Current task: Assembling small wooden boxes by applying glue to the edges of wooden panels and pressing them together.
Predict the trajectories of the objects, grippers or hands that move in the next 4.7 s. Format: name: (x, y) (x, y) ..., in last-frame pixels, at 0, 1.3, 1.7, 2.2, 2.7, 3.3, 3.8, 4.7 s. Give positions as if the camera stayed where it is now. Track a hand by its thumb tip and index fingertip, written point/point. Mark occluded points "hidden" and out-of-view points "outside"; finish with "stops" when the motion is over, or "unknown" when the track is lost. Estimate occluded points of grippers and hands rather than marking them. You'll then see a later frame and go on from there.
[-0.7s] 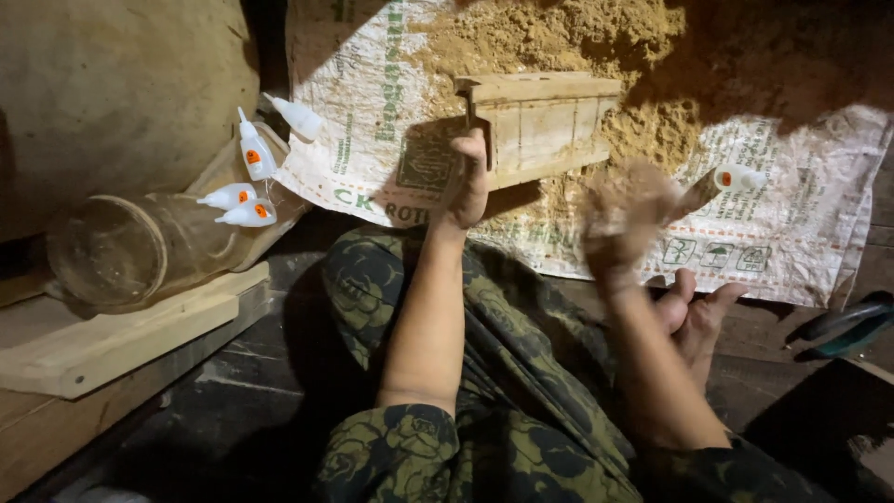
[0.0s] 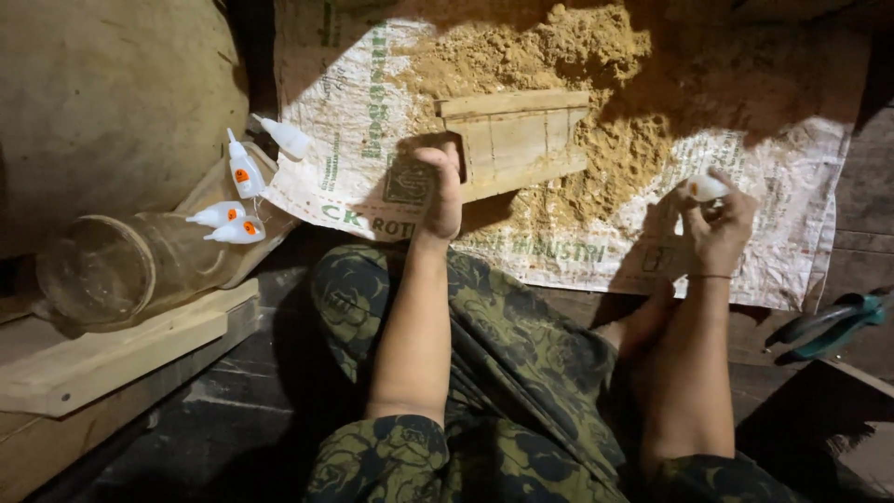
white glue bottle with orange label: (704, 189) (496, 225) (490, 224) (487, 224) (489, 223) (507, 218) (526, 213) (559, 202)
left hand: (422, 148)/(425, 171) (433, 135)/(467, 106) (440, 134)/(470, 101) (427, 135)/(463, 101) (446, 134)/(470, 100) (428, 136)/(465, 101) (427, 141)/(463, 109) (441, 140)/(478, 137)
right hand: (680, 192)/(711, 172) (505, 225)/(503, 215) (501, 228)/(496, 218) (498, 228)/(493, 218) (499, 228)/(491, 219) (518, 221)/(511, 212) (536, 217)/(530, 206) (565, 206)/(561, 198)

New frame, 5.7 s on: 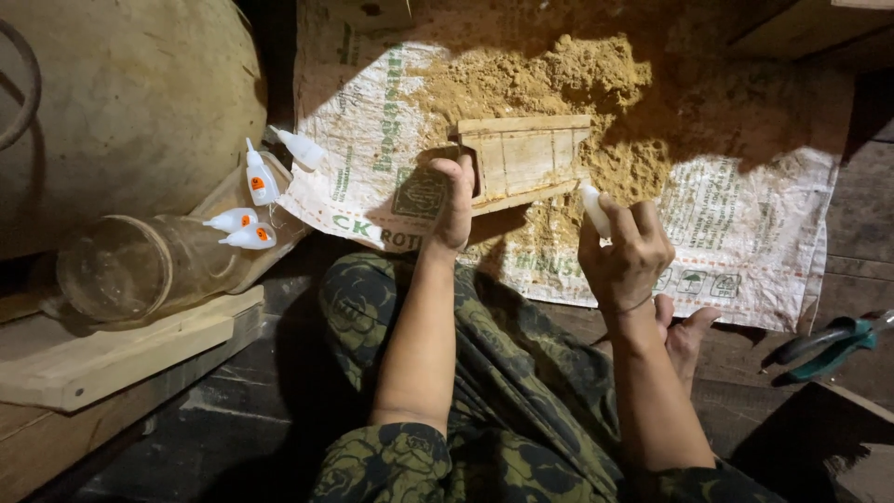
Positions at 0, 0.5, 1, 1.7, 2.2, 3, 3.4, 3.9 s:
small wooden box: (521, 159) (519, 161) (461, 131) (517, 119) (566, 155) (549, 161) (546, 161) (503, 125)
white glue bottle with orange label: (595, 211) (639, 201) (689, 186) (739, 228) stops
left hand: (451, 158)/(468, 133) (457, 161)/(482, 161) (444, 174)/(452, 181) (504, 187)/(488, 150) (547, 203)/(535, 169) (494, 209)/(493, 195) (501, 210)/(499, 190) (486, 169)/(476, 153)
right hand: (599, 212)/(600, 205) (632, 204)/(647, 198) (674, 190)/(700, 187) (724, 249)/(768, 222) (662, 174)/(641, 168) (619, 205)/(619, 181) (611, 211)/(611, 184) (614, 191)/(622, 175)

